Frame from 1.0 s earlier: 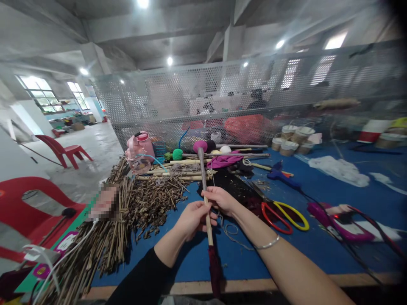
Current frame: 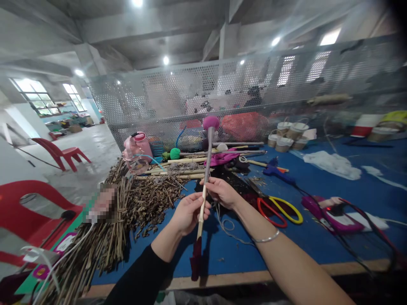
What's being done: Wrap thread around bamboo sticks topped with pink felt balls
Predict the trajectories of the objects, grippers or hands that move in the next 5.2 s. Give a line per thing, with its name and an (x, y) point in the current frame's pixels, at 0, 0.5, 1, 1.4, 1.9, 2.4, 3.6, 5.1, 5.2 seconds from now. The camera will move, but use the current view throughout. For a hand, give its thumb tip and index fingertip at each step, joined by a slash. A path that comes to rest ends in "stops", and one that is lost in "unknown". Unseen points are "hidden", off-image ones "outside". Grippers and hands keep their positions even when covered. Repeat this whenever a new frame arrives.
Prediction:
bamboo stick with pink felt ball: (204, 193) (204, 193) (210, 192) (211, 184) (209, 186) (205, 189) (207, 195) stops
left hand: (205, 198)/(206, 196) (208, 201)/(204, 202) (189, 176)/(187, 173) (197, 160)/(195, 157) (195, 154)/(192, 151) (208, 193)/(202, 190) (209, 193)/(214, 197) (207, 193)/(208, 199) (207, 192)/(210, 198)
right hand: (204, 183)/(201, 185) (202, 188)/(204, 190) (206, 186)/(210, 189) (207, 183)/(211, 186) (206, 184)/(210, 188) (202, 186)/(204, 188) stops

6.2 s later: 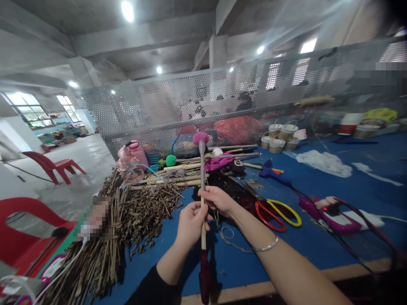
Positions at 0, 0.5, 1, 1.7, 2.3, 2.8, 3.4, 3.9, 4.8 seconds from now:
bamboo stick with pink felt ball: (203, 208) (205, 203) (203, 201) (202, 202) (202, 200) (199, 205) (201, 199) (200, 196) (200, 195)
left hand: (209, 204)/(209, 208) (210, 209)/(208, 213) (208, 210)/(205, 212) (206, 203)/(205, 208) (205, 201)/(208, 207) (214, 211)/(202, 216) (213, 210)/(202, 213) (210, 210)/(200, 213) (211, 213)/(203, 207)

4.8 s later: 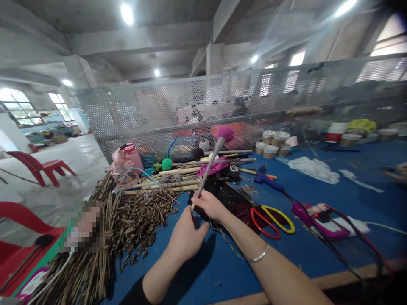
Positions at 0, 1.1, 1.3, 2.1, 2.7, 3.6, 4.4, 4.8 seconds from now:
bamboo stick with pink felt ball: (196, 201) (194, 209) (195, 207) (197, 205) (196, 211) stops
left hand: (207, 220)/(199, 214) (208, 220)/(200, 222) (207, 211)/(198, 215) (197, 207)/(199, 214) (200, 212)/(198, 218) (200, 210)/(203, 215) (203, 216)/(198, 218) (201, 212)/(204, 217)

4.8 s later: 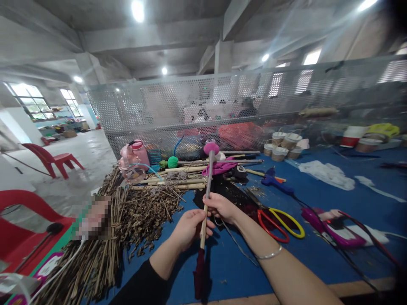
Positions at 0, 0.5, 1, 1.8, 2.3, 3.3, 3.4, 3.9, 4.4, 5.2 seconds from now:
bamboo stick with pink felt ball: (205, 211) (205, 214) (203, 215) stops
left hand: (208, 211)/(210, 216) (209, 213)/(208, 218) (210, 218)/(203, 217) (209, 214)/(209, 219) (209, 219)/(203, 219) (209, 215)/(208, 219) (210, 216)/(205, 219) (211, 216)/(205, 219) (212, 218)/(204, 219) (208, 213)/(212, 218)
right hand: (202, 199)/(205, 202) (201, 201)/(204, 202) (199, 204)/(203, 204) (201, 205)/(203, 204) (198, 209)/(202, 208) (201, 207)/(204, 206) (199, 208)/(202, 206) (201, 207)/(205, 207) (200, 206)/(204, 205) (201, 203)/(203, 204)

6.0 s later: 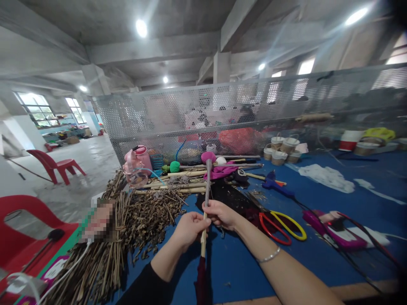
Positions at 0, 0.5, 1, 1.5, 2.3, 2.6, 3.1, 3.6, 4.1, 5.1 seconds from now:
bamboo stick with pink felt ball: (205, 219) (206, 218) (206, 220) (205, 221) (206, 222) (208, 222) (209, 221) (207, 221) (207, 214) (207, 211)
thin grey thread: (222, 232) (212, 195) (213, 195) (212, 194) (213, 191) (212, 192) (211, 193) hidden hidden hidden
left hand: (213, 219)/(206, 223) (211, 219)/(210, 230) (210, 222)/(208, 232) (213, 223)/(205, 227) (214, 218)/(207, 222) (215, 220)/(209, 225) (215, 224)/(215, 226) (212, 221)/(217, 220) (209, 214)/(214, 221) (209, 214)/(213, 218)
right hand: (202, 208)/(205, 208) (202, 215)/(204, 214) (202, 217)/(204, 216) (201, 213)/(204, 213) (203, 208)/(205, 210) (201, 209)/(205, 211) (205, 209)/(205, 210) (209, 209)/(208, 208) (208, 203)/(207, 205) (207, 203)/(205, 202)

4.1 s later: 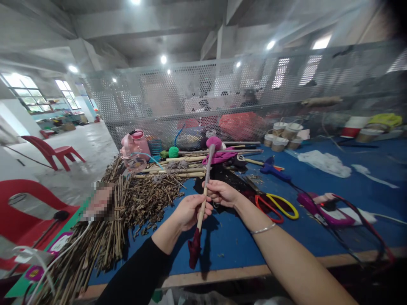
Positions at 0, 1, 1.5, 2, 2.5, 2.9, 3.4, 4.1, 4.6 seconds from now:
left hand: (207, 195)/(211, 201) (206, 195)/(210, 199) (204, 192)/(207, 198) (203, 191)/(204, 199) (204, 195)/(206, 200) (206, 195)/(209, 200) (207, 196)/(209, 202) (210, 201)/(205, 207) (209, 200)/(202, 206)

